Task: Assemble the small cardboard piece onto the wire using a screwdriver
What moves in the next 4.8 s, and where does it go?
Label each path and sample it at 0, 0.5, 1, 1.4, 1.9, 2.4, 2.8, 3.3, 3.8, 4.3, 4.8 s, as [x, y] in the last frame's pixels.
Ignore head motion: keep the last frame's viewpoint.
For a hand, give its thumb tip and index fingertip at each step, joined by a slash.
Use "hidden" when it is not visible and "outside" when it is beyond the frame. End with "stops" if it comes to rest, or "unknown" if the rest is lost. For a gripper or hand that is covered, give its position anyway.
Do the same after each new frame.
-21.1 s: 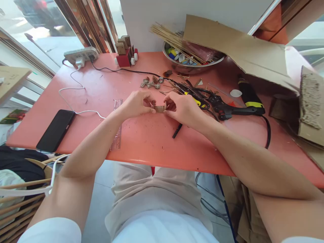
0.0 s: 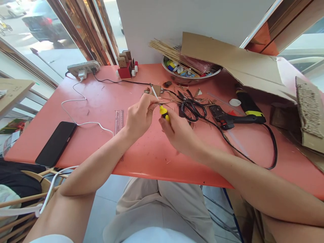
small folded brown cardboard strip: [158, 98] [160, 95] [164, 94] [169, 90] [168, 98] [168, 99] [169, 102] [157, 100] [166, 99] [167, 104] [162, 113]
yellow and black screwdriver: [164, 111] [167, 110] [164, 107] [171, 106] [169, 115] [169, 114] [168, 118] [169, 120] [171, 113] [170, 116] [173, 131]
left hand: [158, 102]/[156, 103] [157, 103]/[161, 104] [160, 100]/[155, 103] [164, 100]/[159, 108] [174, 110]/[160, 112] [167, 111]/[160, 113] [171, 113]/[161, 114] [177, 116]/[161, 113] [166, 112]/[160, 112] [173, 111]/[160, 111] [180, 130]/[165, 125]
right hand: [155, 116]/[159, 121] [152, 116]/[168, 122] [156, 114]/[164, 116] [164, 110]/[168, 112] [166, 105]/[174, 128] [159, 116]/[172, 122] [162, 115]/[175, 129] [165, 108]/[176, 133] [161, 109]/[175, 117] [156, 118]/[172, 124] [169, 121]/[181, 140]

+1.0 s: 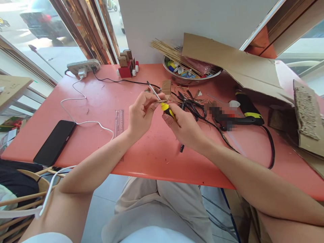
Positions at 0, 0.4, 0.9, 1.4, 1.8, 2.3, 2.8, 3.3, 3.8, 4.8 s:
small folded brown cardboard strip: [165, 95] [170, 90] [170, 99] [169, 99] [171, 102] [159, 100] [167, 99] [168, 104] [164, 113] [178, 90]
yellow and black screwdriver: [165, 107] [171, 106] [170, 116] [170, 114] [169, 118] [171, 120] [172, 113] [171, 116] [174, 132] [172, 108]
left hand: [161, 100]/[156, 103] [166, 100]/[160, 108] [175, 111]/[161, 112] [168, 111]/[161, 113] [172, 113]/[162, 115] [179, 117]/[162, 113] [167, 112]/[161, 112] [174, 112]/[161, 112] [181, 130]/[166, 125] [169, 100]/[162, 100]
right hand: [157, 114]/[165, 116] [164, 110]/[168, 112] [168, 105]/[175, 128] [160, 116]/[173, 123] [163, 116]/[176, 130] [167, 109]/[176, 133] [162, 109]/[175, 117] [158, 118]/[173, 125] [171, 121]/[182, 140] [166, 98]/[169, 116]

